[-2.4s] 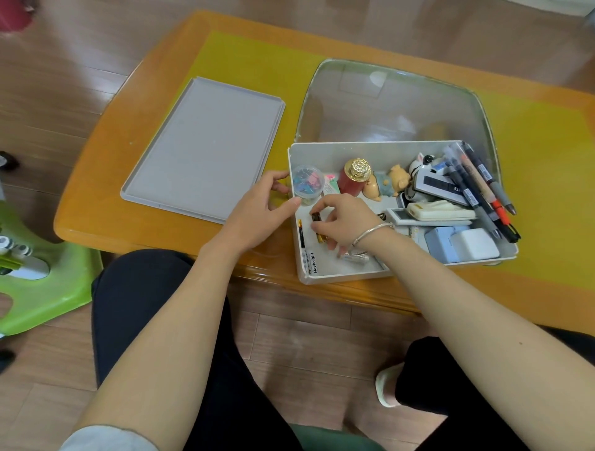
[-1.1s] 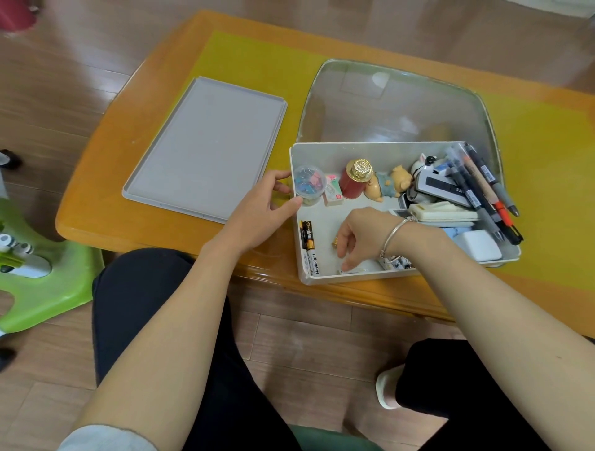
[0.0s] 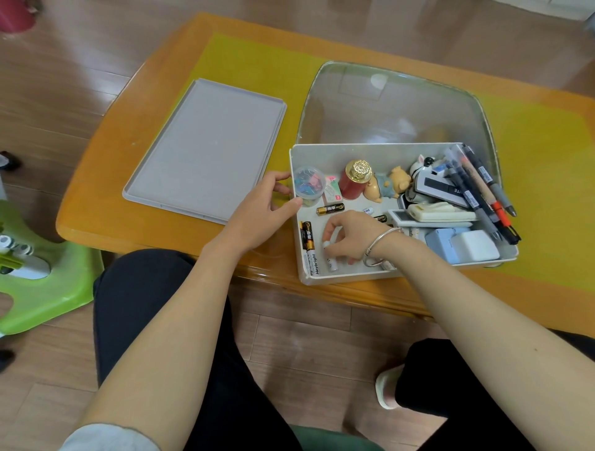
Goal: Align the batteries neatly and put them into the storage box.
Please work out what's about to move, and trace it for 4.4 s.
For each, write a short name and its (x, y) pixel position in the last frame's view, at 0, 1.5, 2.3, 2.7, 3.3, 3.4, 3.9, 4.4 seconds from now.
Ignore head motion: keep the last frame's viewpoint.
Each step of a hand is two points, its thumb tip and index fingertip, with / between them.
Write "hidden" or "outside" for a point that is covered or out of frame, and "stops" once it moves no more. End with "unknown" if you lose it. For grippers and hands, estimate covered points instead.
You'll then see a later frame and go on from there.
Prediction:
black and gold battery: hidden (330, 229) (317, 234) stops
black and gold battery: (330, 208) (330, 208) (330, 215) (330, 218) (342, 221) (340, 225) (325, 234) (325, 233)
right hand: (324, 250)/(327, 244) (328, 228)/(323, 217) (334, 223)/(321, 218) (330, 224)/(330, 215) (341, 226)/(336, 213) (340, 228)/(332, 214) (326, 252)/(317, 217) (324, 251)/(314, 216)

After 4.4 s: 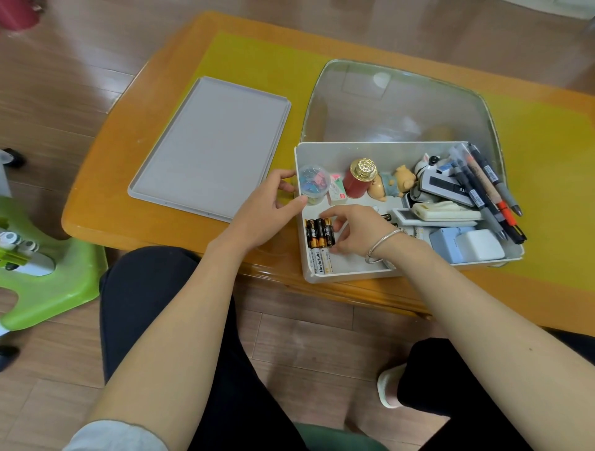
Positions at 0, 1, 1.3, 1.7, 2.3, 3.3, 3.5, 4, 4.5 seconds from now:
white battery: hidden hidden (347, 260) (334, 259) stops
white battery: hidden (366, 213) (366, 213) (366, 213) (364, 215) (350, 261) (343, 260) stops
right hand: (328, 250)/(319, 214) (373, 249)/(380, 246) (340, 257)/(345, 249) (334, 266)/(333, 235) (368, 221)/(363, 210) (347, 250)/(350, 244) (348, 265)/(346, 251) (361, 260)/(351, 241) (399, 254)/(395, 246)

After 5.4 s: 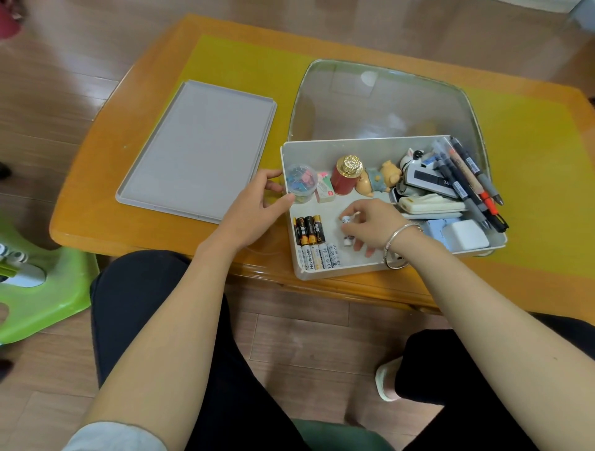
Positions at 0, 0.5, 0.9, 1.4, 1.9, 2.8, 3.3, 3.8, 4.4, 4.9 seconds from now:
white battery: (347, 231) (333, 222) (328, 229) (340, 253) stops
white battery: hidden hidden hidden hidden hidden hidden hidden (361, 231) (349, 252) (349, 252)
right hand: (345, 225)/(341, 222) (327, 218)/(333, 210) (322, 227)/(327, 217) (342, 253)/(342, 244) (377, 233)/(376, 232) (412, 251)/(396, 249) (405, 253)/(401, 255) (357, 236)/(353, 229) (364, 254)/(352, 240) (380, 253)/(381, 247)

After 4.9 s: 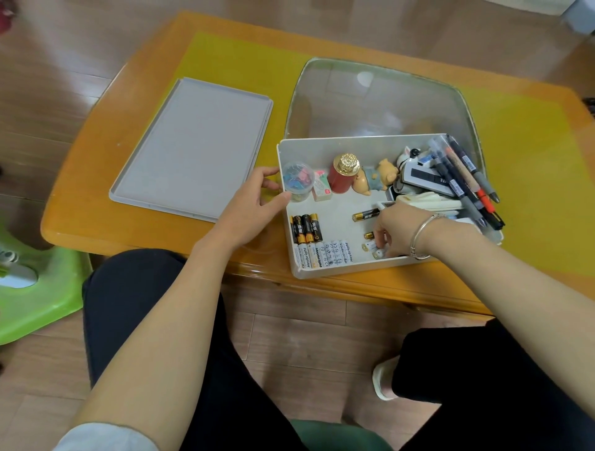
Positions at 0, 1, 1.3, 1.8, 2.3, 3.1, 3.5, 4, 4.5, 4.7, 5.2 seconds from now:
white battery: hidden hidden hidden hidden hidden (341, 208) (342, 216) (365, 237) (363, 241) (362, 243) (360, 247)
left hand: (289, 189)/(281, 168) (288, 189)/(281, 167) (295, 214)/(276, 171) (292, 207)/(272, 168) stops
right hand: (377, 251)/(378, 246) (349, 243)/(350, 238) (355, 246)/(350, 241) (373, 243)/(369, 234) (376, 244)/(373, 245) (339, 206)/(339, 198) (336, 212)/(339, 206) (360, 233)/(357, 225) (372, 247)/(364, 252) (376, 244)/(368, 250) (370, 247)/(357, 239)

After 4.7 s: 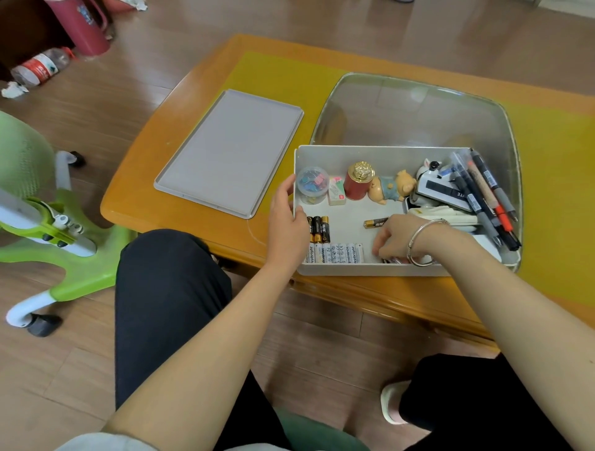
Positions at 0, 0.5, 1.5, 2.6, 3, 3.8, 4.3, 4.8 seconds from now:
black and gold battery: (376, 222) (376, 222) (376, 222) (376, 222) (362, 225) (336, 229) stops
white battery: hidden hidden (396, 249) (370, 211) (364, 217) (345, 219) (345, 222) (342, 232)
right hand: (382, 251)/(373, 257) (376, 254)/(365, 245) (398, 255)/(413, 254) (366, 219)/(372, 210) (368, 214)/(375, 214) (330, 228)/(341, 219) (331, 220)/(335, 213) (334, 223)/(340, 216)

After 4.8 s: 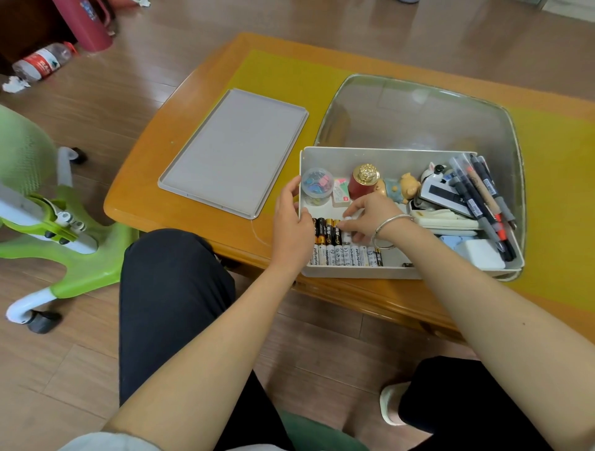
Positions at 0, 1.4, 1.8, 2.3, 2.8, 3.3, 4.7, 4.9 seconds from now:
black and gold battery: hidden (413, 255) (412, 255) (400, 245) (350, 211) (334, 198) (353, 232) (353, 232)
black and gold battery: hidden hidden hidden (388, 236) (354, 191) (372, 180) hidden (369, 226)
left hand: (306, 208)/(302, 176) (306, 205)/(302, 176) (307, 204)/(302, 176) (306, 205)/(303, 175) (343, 215)/(331, 208) (336, 205)/(329, 199) (313, 208)/(317, 178) (311, 209)/(317, 179)
right hand: (338, 225)/(344, 218) (412, 260)/(428, 254) (414, 257)/(422, 254) (387, 237)/(390, 236) (350, 196)/(352, 196) (365, 186)/(368, 187) (355, 223)/(352, 222) (357, 213)/(360, 212)

